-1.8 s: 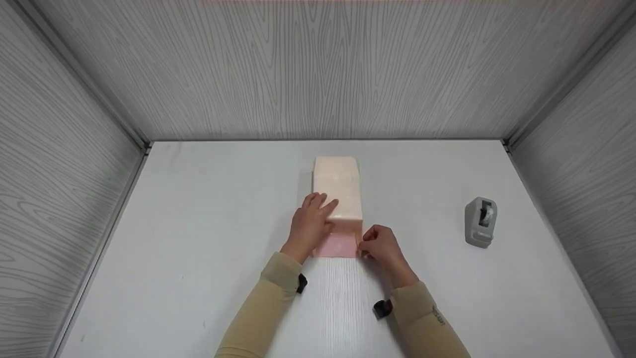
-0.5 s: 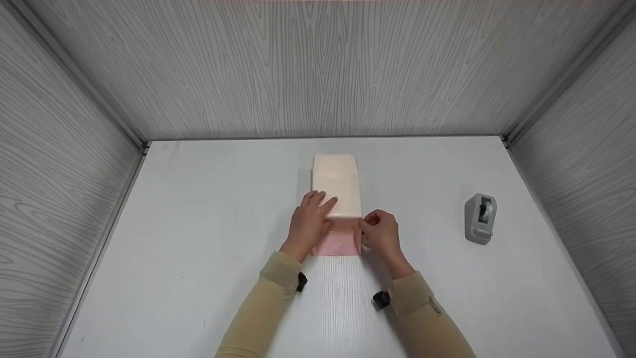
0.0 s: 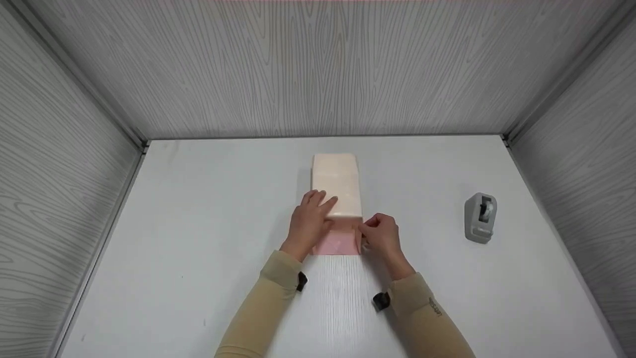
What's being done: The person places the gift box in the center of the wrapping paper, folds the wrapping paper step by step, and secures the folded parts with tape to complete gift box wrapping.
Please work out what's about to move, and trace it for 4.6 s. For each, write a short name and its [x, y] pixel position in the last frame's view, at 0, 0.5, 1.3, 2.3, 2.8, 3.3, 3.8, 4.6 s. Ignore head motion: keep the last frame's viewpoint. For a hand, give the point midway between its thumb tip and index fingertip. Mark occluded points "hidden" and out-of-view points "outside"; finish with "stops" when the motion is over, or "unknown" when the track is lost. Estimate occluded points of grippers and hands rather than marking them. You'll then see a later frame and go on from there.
right hand: [358, 222] [359, 230] [344, 233] [343, 244] [333, 251] [329, 257] [343, 241] [327, 257]

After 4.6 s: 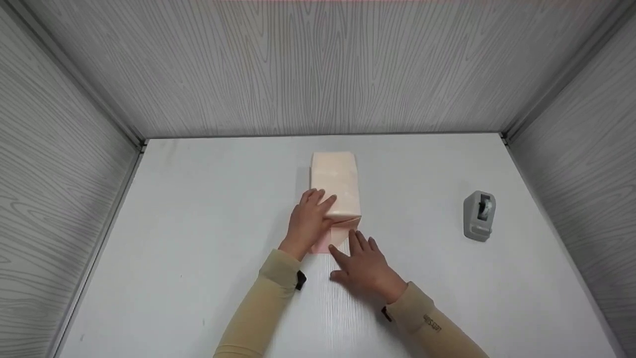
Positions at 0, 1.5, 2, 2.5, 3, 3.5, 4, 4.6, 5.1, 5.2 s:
left hand: [331, 203] [331, 203] [325, 203] [304, 217] [308, 229] [308, 227] [306, 218] [306, 226] [306, 231] [306, 232]
right hand: [326, 256] [340, 208] stops

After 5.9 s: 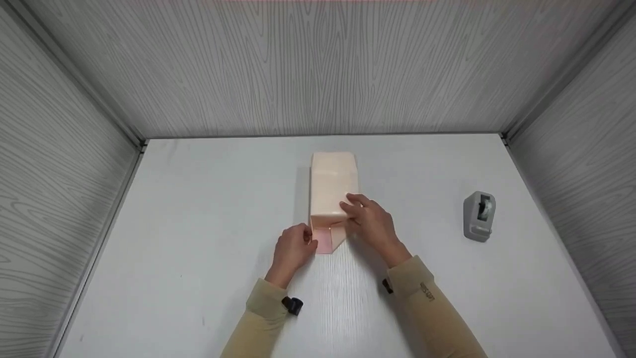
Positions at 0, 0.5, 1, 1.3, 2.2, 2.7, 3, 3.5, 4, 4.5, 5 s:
left hand: [310, 234] [314, 229] [323, 230] [321, 234] [324, 240] [326, 236] [325, 242] [320, 242] [326, 246] [331, 253] [321, 238]

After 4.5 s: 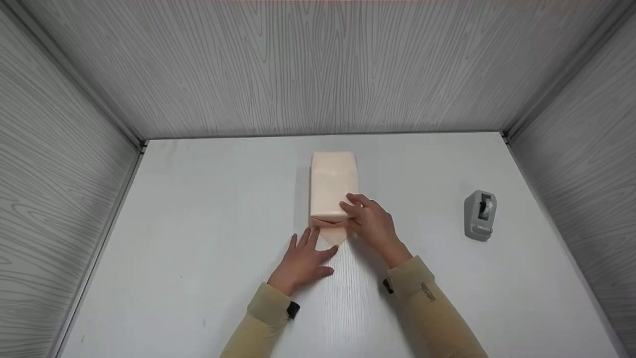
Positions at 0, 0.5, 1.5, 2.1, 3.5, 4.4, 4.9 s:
left hand: [331, 253] [322, 238] [332, 257] [329, 248] [333, 241] [332, 237] [334, 233]

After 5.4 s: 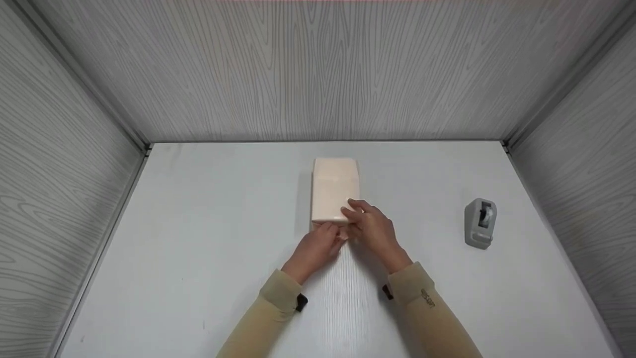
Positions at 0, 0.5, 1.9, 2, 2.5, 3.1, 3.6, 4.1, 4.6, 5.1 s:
left hand: [339, 229] [339, 226] [336, 224] [335, 224] [334, 223] [321, 216] [322, 216] [329, 217] stops

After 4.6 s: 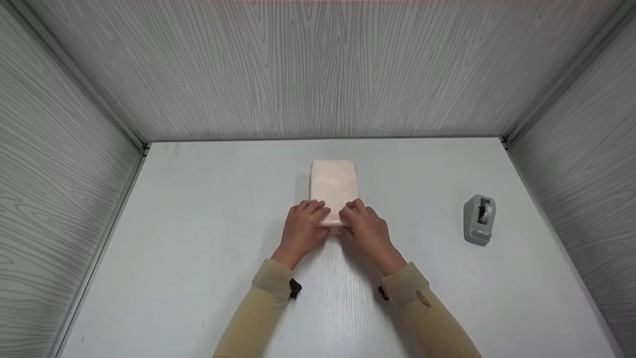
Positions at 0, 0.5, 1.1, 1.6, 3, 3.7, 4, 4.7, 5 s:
right hand: [336, 217] [338, 215] [339, 214] [393, 208] [483, 223] [484, 224] [488, 221] [486, 229] [481, 232]

